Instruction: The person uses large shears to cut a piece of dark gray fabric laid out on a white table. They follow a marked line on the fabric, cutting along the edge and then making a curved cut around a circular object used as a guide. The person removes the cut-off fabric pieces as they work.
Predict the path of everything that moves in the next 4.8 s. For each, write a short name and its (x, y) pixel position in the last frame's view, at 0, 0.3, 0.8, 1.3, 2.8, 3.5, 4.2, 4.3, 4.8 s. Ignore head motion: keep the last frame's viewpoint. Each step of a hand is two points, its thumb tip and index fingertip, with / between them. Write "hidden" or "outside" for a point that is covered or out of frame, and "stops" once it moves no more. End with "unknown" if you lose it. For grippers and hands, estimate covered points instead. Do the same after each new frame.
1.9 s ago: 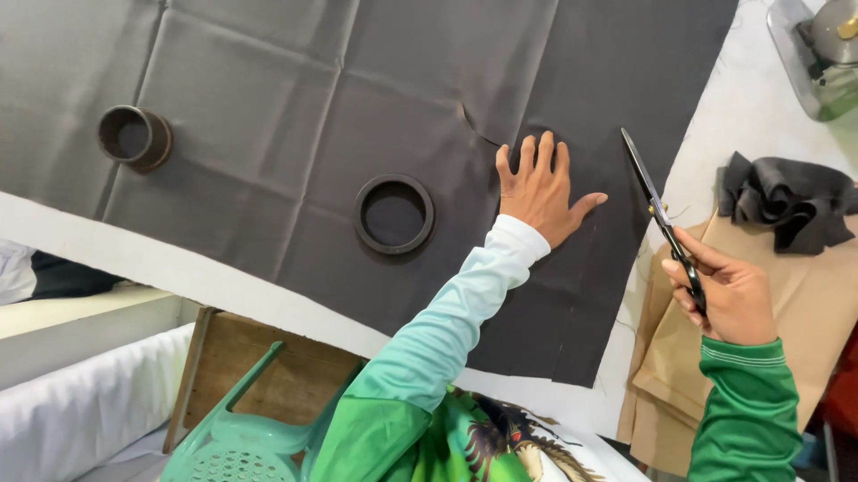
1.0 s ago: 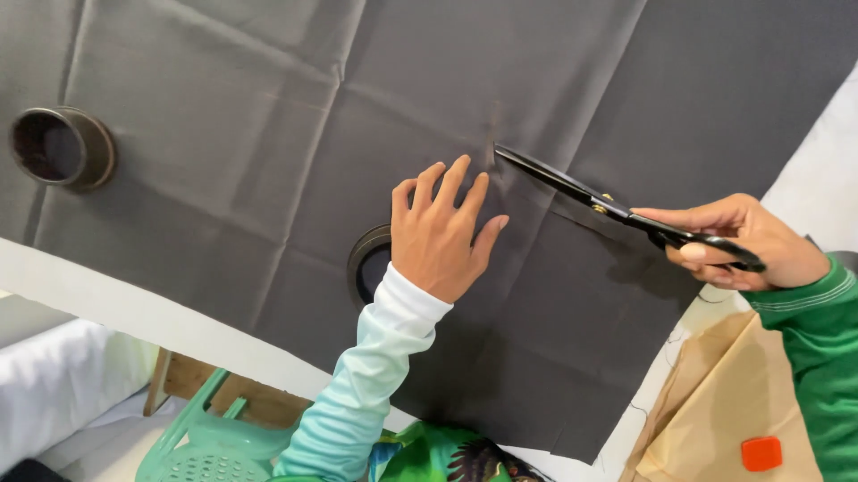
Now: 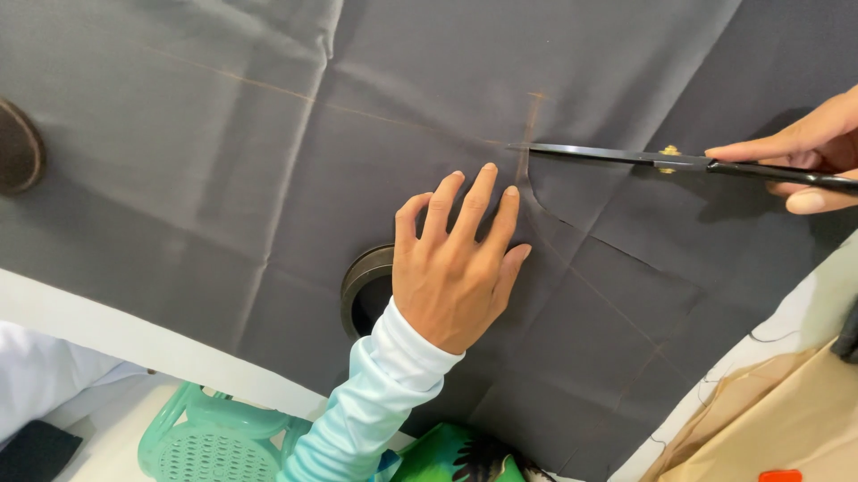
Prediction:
large black tailor's shears: (684, 162) (684, 162) (685, 164) (687, 164) (655, 164) (638, 163) (623, 166) (617, 165) (607, 162)
right hand: (785, 209)/(708, 158) (780, 214)/(713, 157) (781, 215)/(714, 158) (789, 217)/(723, 157) (749, 225)/(681, 161) (720, 225)/(664, 158) (700, 229)/(650, 162) (690, 228)/(642, 161) (678, 224)/(632, 158)

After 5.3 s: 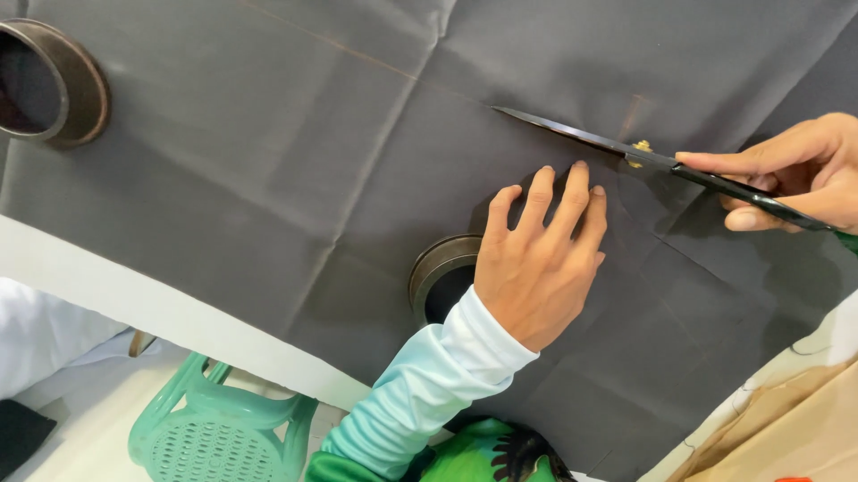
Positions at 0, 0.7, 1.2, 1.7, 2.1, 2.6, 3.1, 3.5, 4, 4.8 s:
large black tailor's shears: (657, 161) (636, 154) (614, 148) (593, 141) (582, 138) (553, 124) (541, 114) (521, 105) (520, 104) (507, 118)
left hand: (591, 240)/(594, 195) (582, 230)/(592, 194) (575, 230)/(590, 197) (568, 232)/(588, 198) (565, 236)/(584, 202) (573, 241)/(589, 192) (577, 243)/(589, 196) (581, 246)/(588, 200) (565, 297)/(545, 266) (319, 141)/(286, 102)
right hand: (726, 227)/(683, 157) (707, 222)/(664, 151) (683, 212)/(638, 150) (661, 206)/(618, 140) (649, 204)/(610, 139) (618, 192)/(578, 126) (607, 180)/(570, 115) (589, 174)/(552, 108) (613, 165)/(544, 105) (566, 176)/(532, 123)

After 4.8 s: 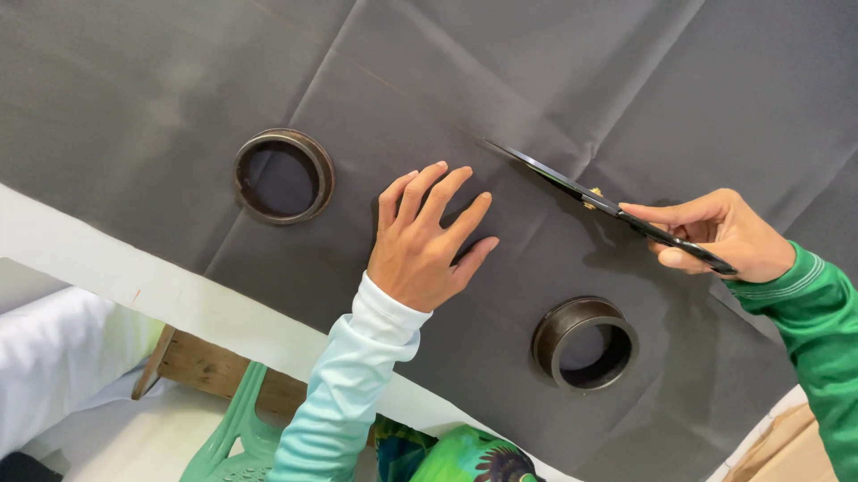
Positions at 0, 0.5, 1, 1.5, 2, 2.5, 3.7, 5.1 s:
large black tailor's shears: (605, 206) (605, 211) (587, 201) (569, 189) (560, 179) (534, 164) (481, 125) (412, 82)
right hand: (659, 255)/(625, 212) (656, 265)/(624, 214) (638, 258)/(610, 203) (617, 249)/(590, 192) (607, 242)/(580, 185) (584, 220)/(555, 168) (536, 179)/(506, 129) (468, 139)/(438, 92)

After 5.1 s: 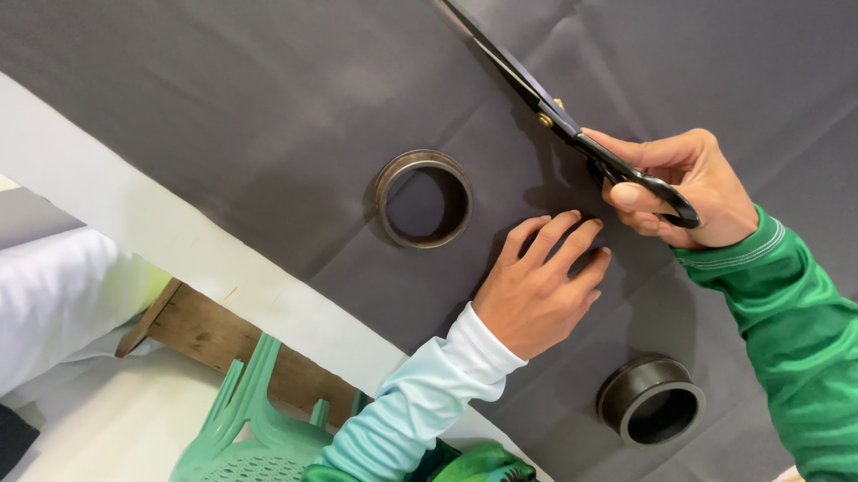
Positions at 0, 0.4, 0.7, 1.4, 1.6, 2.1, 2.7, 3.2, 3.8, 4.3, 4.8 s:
large black tailor's shears: (563, 125) (564, 121) (544, 106) (518, 74) (512, 73) (492, 49) (485, 38) (450, 8) outside outside outside
left hand: (591, 279)/(600, 256) (590, 278)/(600, 255) (589, 276)/(598, 257) (590, 270)/(595, 258) (587, 270)/(594, 258) (584, 270)/(590, 260) (580, 265)/(591, 257) (580, 269)/(591, 257) (578, 268)/(592, 256) (576, 268)/(590, 258) (570, 272)/(589, 259)
right hand: (614, 197)/(585, 139) (615, 193)/(583, 135) (592, 175)/(562, 119) (567, 145)/(537, 89) (562, 147)/(537, 87) (544, 124)/(512, 66) (535, 115)/(507, 54) (507, 89)/(477, 29) (486, 54)/(452, 3) (479, 58)/outside (449, 15)/outside

